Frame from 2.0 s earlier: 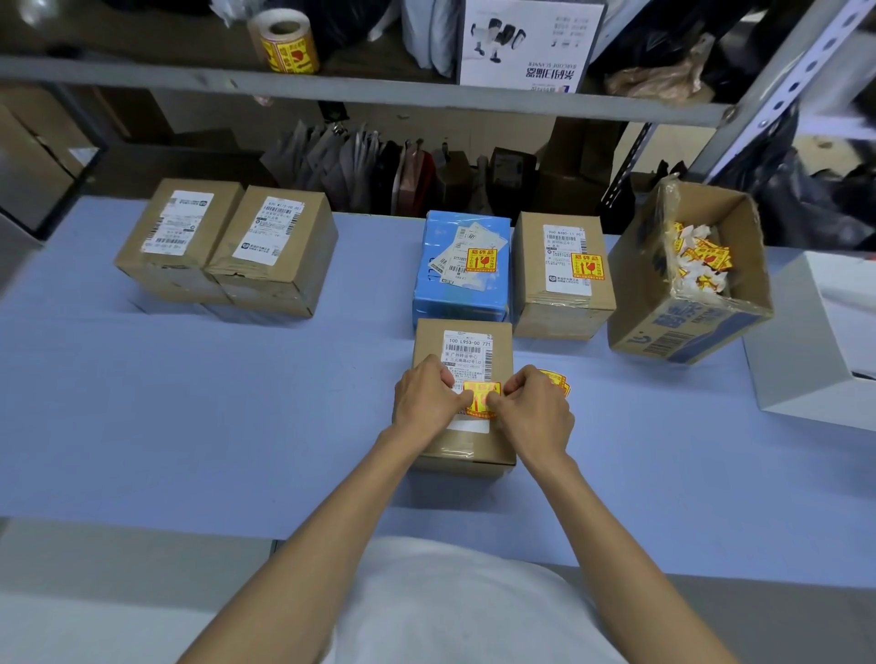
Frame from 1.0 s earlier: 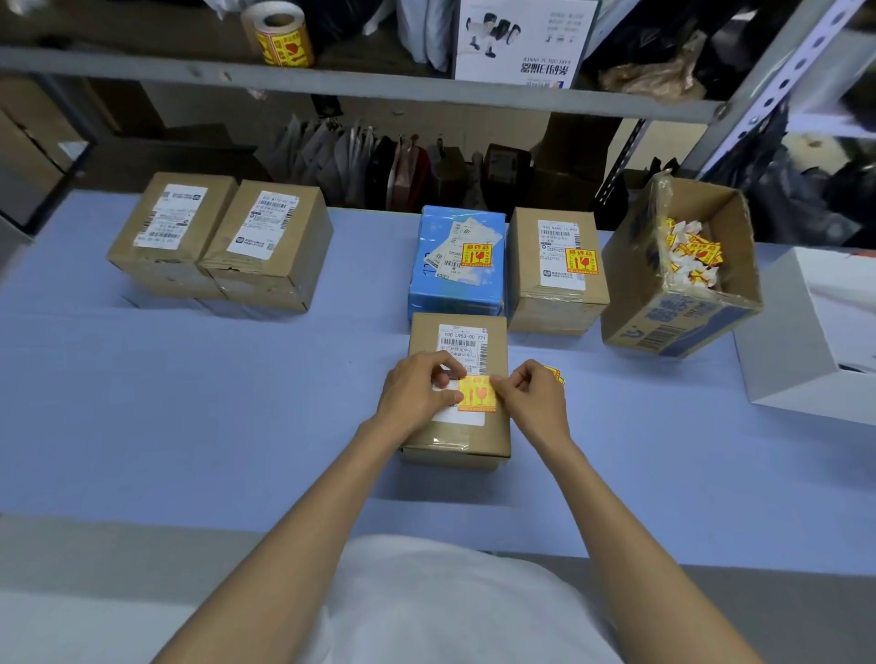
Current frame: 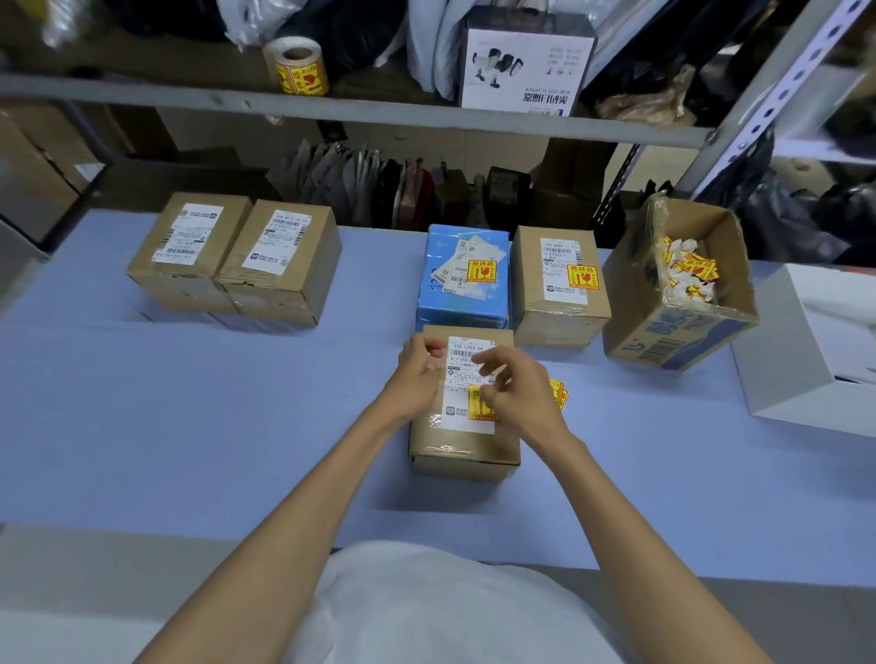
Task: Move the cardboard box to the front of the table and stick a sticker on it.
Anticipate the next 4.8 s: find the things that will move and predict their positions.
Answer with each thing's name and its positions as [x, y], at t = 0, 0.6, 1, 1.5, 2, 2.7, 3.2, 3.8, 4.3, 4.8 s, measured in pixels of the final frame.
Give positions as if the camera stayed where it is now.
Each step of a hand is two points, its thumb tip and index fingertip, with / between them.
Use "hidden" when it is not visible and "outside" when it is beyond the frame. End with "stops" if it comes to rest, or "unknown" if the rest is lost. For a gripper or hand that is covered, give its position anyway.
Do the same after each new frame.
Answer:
brown cardboard box with shipping label: [465, 403] [465, 403] [465, 403] [465, 403] [465, 403] [465, 403] [465, 403] [465, 403] [466, 400] [428, 399]
yellow and red fragile sticker: [485, 403] [485, 403] [485, 403] [485, 403] [485, 403] [485, 403] [485, 403] [485, 403] [485, 403] [447, 401]
white sticker backing paper: [438, 359] [475, 331] [486, 312] [493, 316] [510, 294] [578, 292] [727, 233] hidden hidden hidden
left hand: [435, 363]/[444, 347] [473, 325]/[477, 318] [488, 307]/[485, 301] [492, 312]/[494, 308] [512, 290]/[511, 282] [577, 287]/[582, 280] [672, 253]/[672, 249] [588, 287]/[577, 277] [464, 388]/[424, 363] [415, 405]/[388, 362]
right hand: [489, 391]/[474, 361] [479, 328]/[477, 328] [487, 309]/[484, 303] [497, 314]/[495, 306] [516, 295]/[517, 286] [579, 294]/[585, 289] [740, 246]/[727, 237] [649, 260]/[641, 256] [497, 378]/[510, 366] [442, 411]/[468, 366]

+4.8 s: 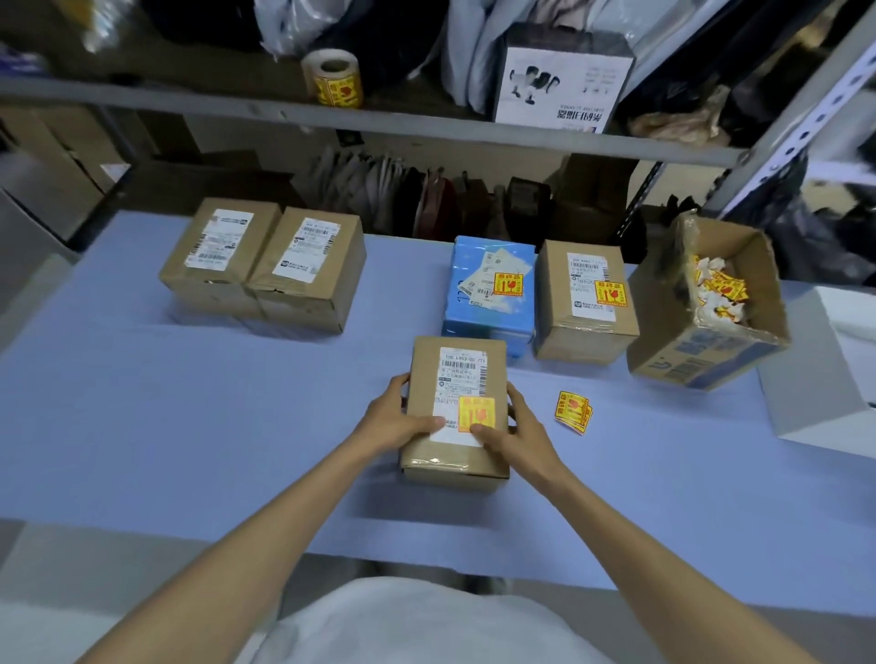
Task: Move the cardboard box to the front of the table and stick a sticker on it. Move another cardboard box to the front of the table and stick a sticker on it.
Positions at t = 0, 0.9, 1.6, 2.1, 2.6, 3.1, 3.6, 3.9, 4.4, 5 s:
brown cardboard box with shipping label: [456, 412] [395, 290] [401, 275] stops
brown cardboard box with shipping label: [307, 268] [307, 268] [307, 268] [312, 269] [309, 276] [302, 369] [366, 398] [455, 399] [485, 406] [487, 413]
yellow and red fragile sticker: [476, 415] [411, 282] [414, 274] stops
left hand: [445, 419]/[416, 374] [380, 285]/[366, 268] [382, 271]/[368, 244] [305, 253]/[283, 234] [302, 266]/[270, 250] [287, 382]/[269, 353] [353, 414]/[316, 369] [444, 409]/[421, 363] [466, 408]/[441, 363] [467, 417]/[435, 375]
right hand: [472, 425]/[497, 380] [409, 282]/[420, 270] [406, 281]/[429, 269] [341, 264]/[349, 242] [319, 276]/[338, 269] [310, 377]/[337, 331] [378, 410]/[399, 358] [478, 414]/[494, 366] [507, 420]/[529, 374] [510, 431]/[530, 389]

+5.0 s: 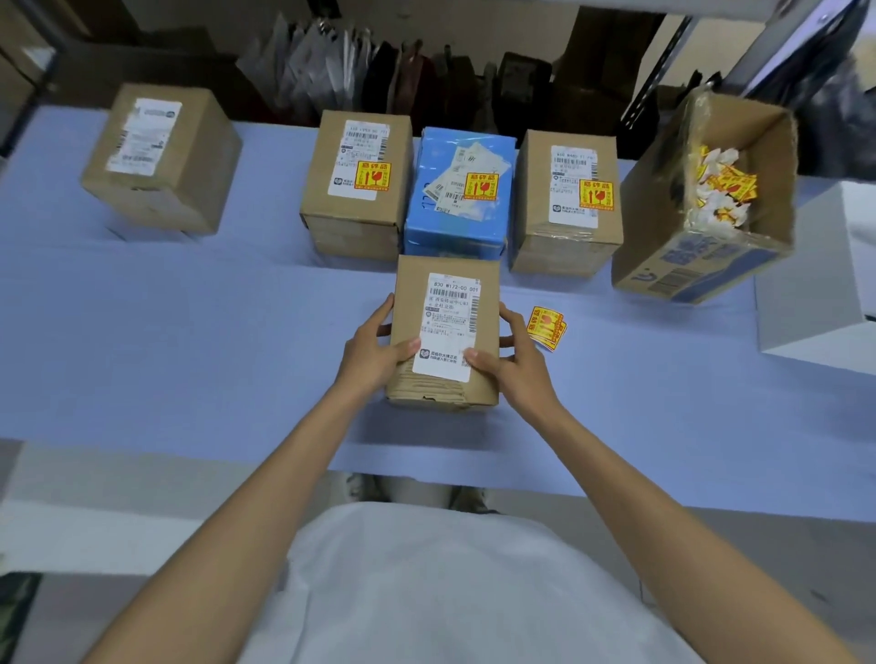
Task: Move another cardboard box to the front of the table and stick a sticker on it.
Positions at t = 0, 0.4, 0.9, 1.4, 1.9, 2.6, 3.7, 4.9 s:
yellow and red fragile sticker: [546, 327] [546, 327] [546, 327] [537, 326] [539, 272] [446, 272] [460, 286] [468, 273]
left hand: [421, 336]/[390, 291] [417, 334]/[393, 288] [420, 339]/[396, 301] [419, 340]/[395, 300] [423, 320]/[401, 265] [446, 271]/[438, 256] [439, 276]/[439, 275] [440, 282]/[444, 285]
right hand: [465, 350]/[492, 305] [465, 347]/[498, 304] [536, 343]/[543, 309] [533, 351]/[534, 345] [546, 270]/[538, 273] [461, 264]/[450, 262] [475, 275]/[473, 268] [466, 267]/[496, 241]

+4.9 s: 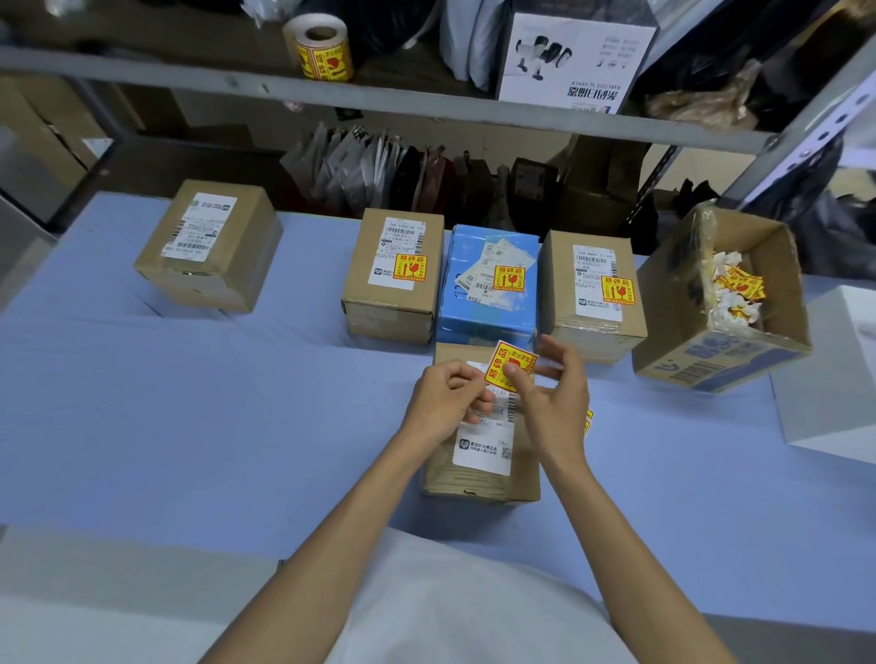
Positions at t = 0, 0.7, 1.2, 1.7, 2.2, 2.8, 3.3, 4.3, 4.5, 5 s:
yellow and red fragile sticker: [511, 367] [504, 372] [490, 373] [491, 374] [493, 376] [491, 379] [491, 370] [492, 365] [496, 365] [502, 365]
white sticker backing paper: hidden hidden hidden hidden hidden hidden hidden [480, 361] [461, 359] [419, 356]
left hand: [484, 376]/[489, 379] [487, 379]/[493, 385] [483, 373]/[494, 374] [482, 370]/[492, 372] [484, 374]/[490, 378] [482, 376]/[489, 382] [478, 366]/[478, 379] [488, 365]/[485, 366] [455, 355]/[455, 364] [426, 349]/[440, 366]
right hand: [511, 363]/[538, 339] [514, 369]/[533, 352] [500, 375]/[489, 371] [500, 378]/[490, 368] [503, 378]/[496, 365] [503, 372]/[492, 377] [513, 369]/[499, 379] [492, 374]/[487, 385] [499, 374]/[499, 385] [512, 373]/[509, 385]

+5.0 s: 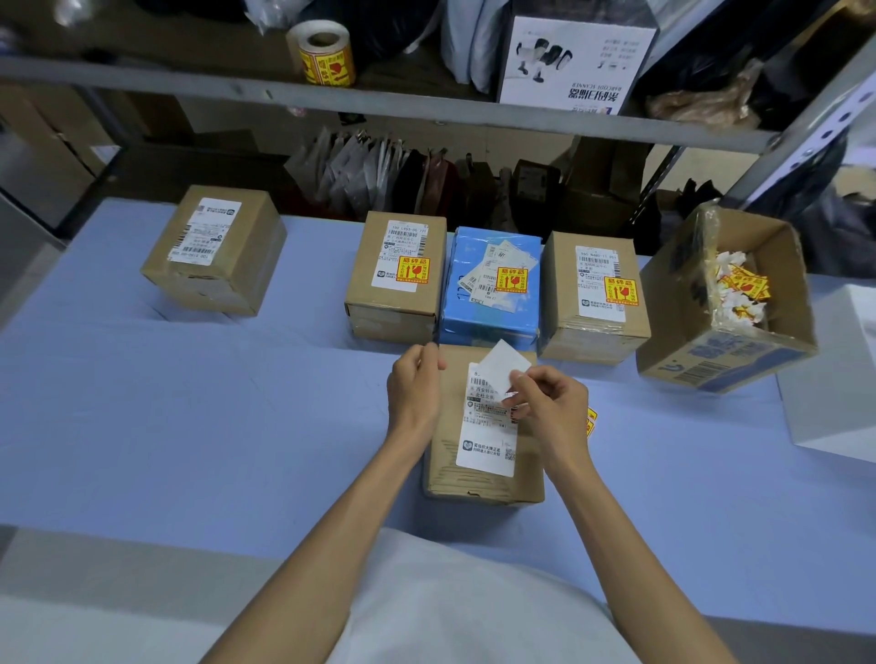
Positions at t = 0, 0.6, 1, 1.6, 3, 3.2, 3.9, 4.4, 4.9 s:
yellow and red fragile sticker: [505, 366] [499, 369] [500, 362] [494, 381] [528, 417] [525, 423] [516, 433] stops
left hand: [429, 350]/[443, 368] [494, 359]/[486, 368] [492, 358]/[494, 371] [474, 360]/[486, 373] [507, 406]/[506, 406] [506, 410]/[502, 409] [497, 423]/[479, 406] [505, 429]/[488, 411] [516, 434]/[510, 417]
right hand: [515, 374]/[512, 386] [505, 372]/[508, 391] [488, 380]/[489, 376] [515, 370]/[514, 367] [547, 419]/[547, 414] [543, 423]/[546, 417] [530, 433]/[552, 418] [533, 430]/[541, 419] [511, 437]/[515, 418]

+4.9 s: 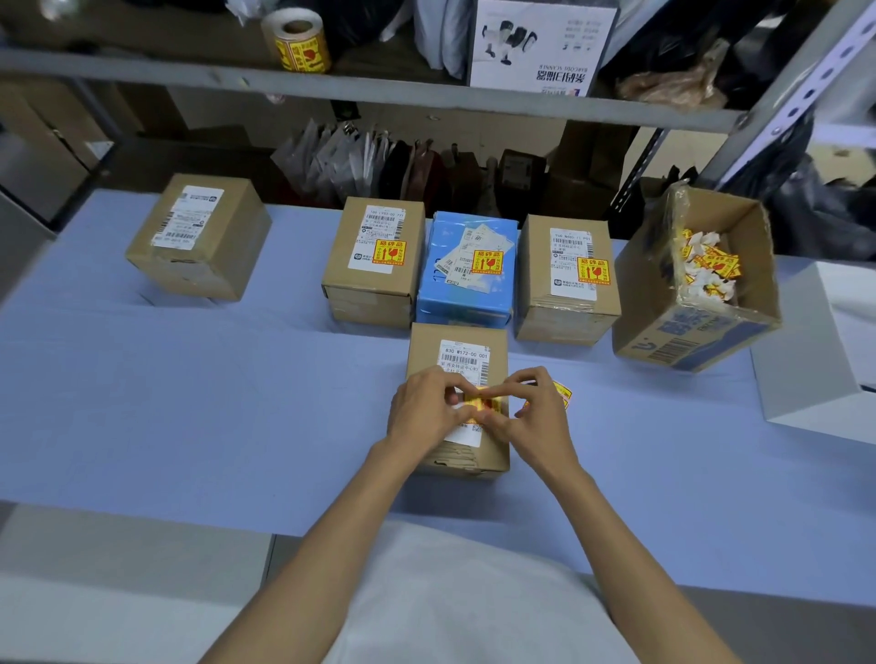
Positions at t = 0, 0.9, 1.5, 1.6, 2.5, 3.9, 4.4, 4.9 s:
white sticker backing paper: hidden [445, 320] [445, 297] [445, 294] [456, 283] [537, 286] [651, 251] [747, 221]
left hand: [481, 405]/[476, 390] [462, 323]/[447, 303] [442, 304]/[460, 280] [445, 299]/[459, 280] [455, 289]/[461, 270] [527, 300]/[545, 288] [625, 274]/[635, 267] [709, 225]/[706, 215]
right hand: [477, 408]/[481, 390] [455, 326]/[452, 304] [463, 290]/[458, 279] [458, 288]/[455, 278] [465, 288]/[459, 273] [543, 284]/[538, 277] [666, 292]/[666, 286] [769, 231]/[742, 223]

